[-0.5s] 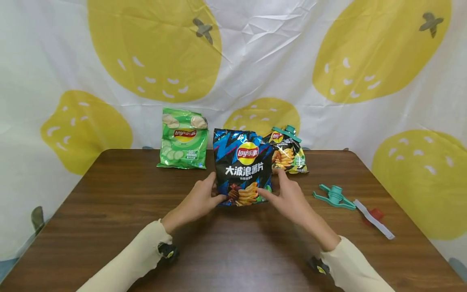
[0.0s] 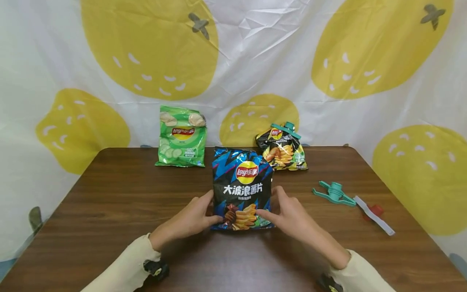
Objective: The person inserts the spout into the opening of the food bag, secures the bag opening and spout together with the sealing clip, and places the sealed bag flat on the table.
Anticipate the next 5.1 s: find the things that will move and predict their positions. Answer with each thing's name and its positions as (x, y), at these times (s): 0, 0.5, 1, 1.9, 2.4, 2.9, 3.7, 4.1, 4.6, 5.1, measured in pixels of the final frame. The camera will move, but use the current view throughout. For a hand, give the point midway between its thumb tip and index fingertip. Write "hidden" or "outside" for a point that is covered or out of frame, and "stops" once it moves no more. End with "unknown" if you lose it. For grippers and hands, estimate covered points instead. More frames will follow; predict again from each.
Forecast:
teal sealing clip: (334, 198) (334, 198) (323, 193) (296, 187) (245, 218) (244, 232) (249, 250) stops
teal spout: (336, 189) (336, 189) (331, 190) (305, 184) (255, 212) (250, 224) (260, 220) (268, 209) (273, 166) (280, 151)
left hand: (227, 202) (223, 211) (224, 212) (219, 206) (250, 203) (245, 221) (233, 230) (231, 227) (234, 166) (247, 150)
right hand: (263, 200) (288, 182) (316, 184) (293, 181) (246, 207) (244, 219) (256, 218) (263, 206) (274, 159) (282, 145)

